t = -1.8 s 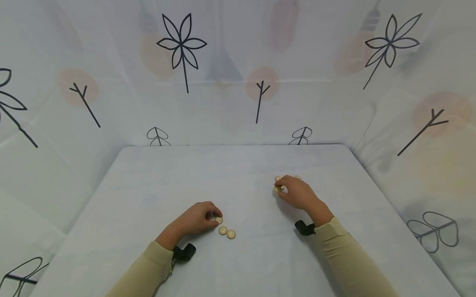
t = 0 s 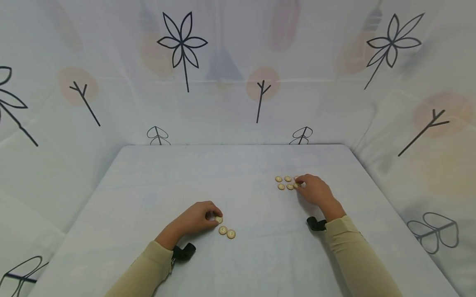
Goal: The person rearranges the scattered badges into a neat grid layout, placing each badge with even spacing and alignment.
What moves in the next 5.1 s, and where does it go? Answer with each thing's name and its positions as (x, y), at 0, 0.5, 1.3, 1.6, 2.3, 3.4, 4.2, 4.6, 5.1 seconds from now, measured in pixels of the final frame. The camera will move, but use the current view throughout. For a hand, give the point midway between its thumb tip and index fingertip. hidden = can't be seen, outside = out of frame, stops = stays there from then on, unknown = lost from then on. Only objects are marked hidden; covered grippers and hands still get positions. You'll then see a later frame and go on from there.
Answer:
right hand: (304, 186) (307, 187) (305, 185) (301, 185) (283, 192) (255, 211) (239, 228) (235, 235) (237, 235)

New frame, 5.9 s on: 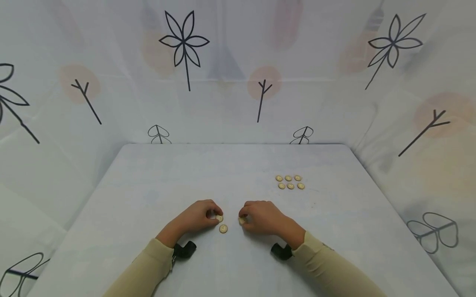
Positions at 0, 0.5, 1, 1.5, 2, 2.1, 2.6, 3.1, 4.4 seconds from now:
round cream badge: (242, 220) (255, 212) (265, 206) (278, 200) (289, 197) (291, 196) (300, 195) (304, 195) (305, 195)
right hand: (248, 224) (260, 215) (272, 209) (285, 202) (296, 198) (298, 197) (306, 196) stops

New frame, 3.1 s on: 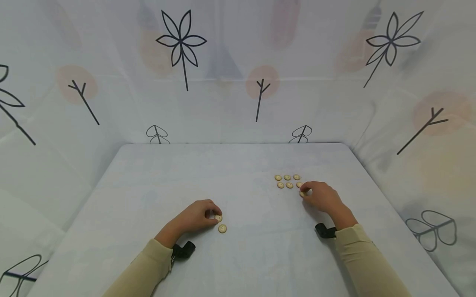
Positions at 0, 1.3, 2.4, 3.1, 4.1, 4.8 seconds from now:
right hand: (309, 196) (306, 195) (288, 197) (276, 201) (259, 211) (245, 214)

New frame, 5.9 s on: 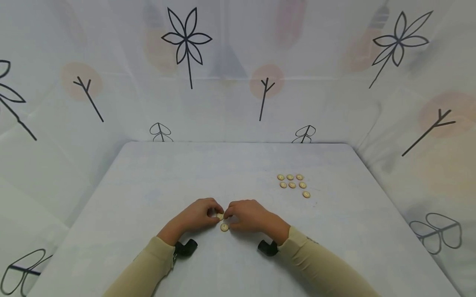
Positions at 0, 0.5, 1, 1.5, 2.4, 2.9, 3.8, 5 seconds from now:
round cream badge: (225, 227) (224, 227) (224, 226) (227, 225) (239, 215) (249, 209) (268, 200) (289, 194)
right hand: (233, 224) (230, 228) (230, 228) (233, 227) (245, 218) (256, 212) (275, 203) (296, 195)

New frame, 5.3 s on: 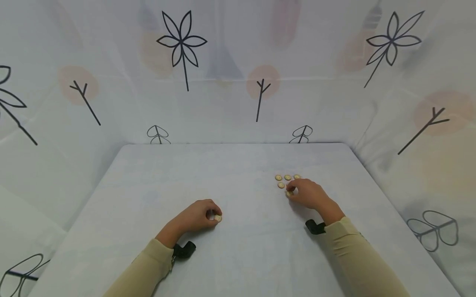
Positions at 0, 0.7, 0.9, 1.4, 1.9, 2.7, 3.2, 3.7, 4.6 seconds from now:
round cream badge: (218, 218) (218, 218) (219, 218) (220, 217) (229, 215) (247, 206) (257, 202) (267, 198) (279, 195)
left hand: (226, 220) (226, 220) (226, 220) (228, 219) (237, 218) (255, 209) (265, 204) (276, 201) (288, 196)

